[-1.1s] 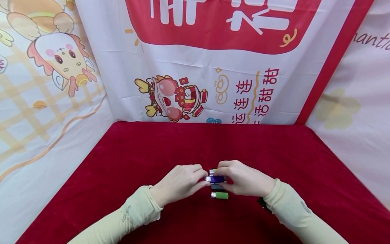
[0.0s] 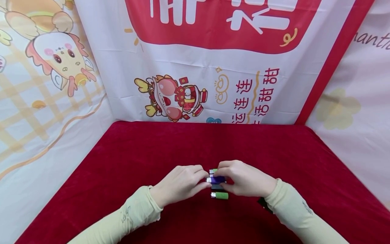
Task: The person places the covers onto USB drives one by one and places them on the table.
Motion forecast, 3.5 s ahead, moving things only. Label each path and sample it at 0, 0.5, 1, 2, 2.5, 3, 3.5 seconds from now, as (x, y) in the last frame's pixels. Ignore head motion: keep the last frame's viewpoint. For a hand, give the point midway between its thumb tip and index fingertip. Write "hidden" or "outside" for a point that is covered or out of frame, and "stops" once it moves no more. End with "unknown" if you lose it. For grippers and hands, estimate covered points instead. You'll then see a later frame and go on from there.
dark blue USB drive: (216, 180) (217, 180) (217, 181) (221, 194) (221, 197) stops
left hand: (205, 182) (205, 182) (206, 185) (197, 184) stops
right hand: (214, 183) (215, 182) (215, 185) (220, 196) (221, 199) stops

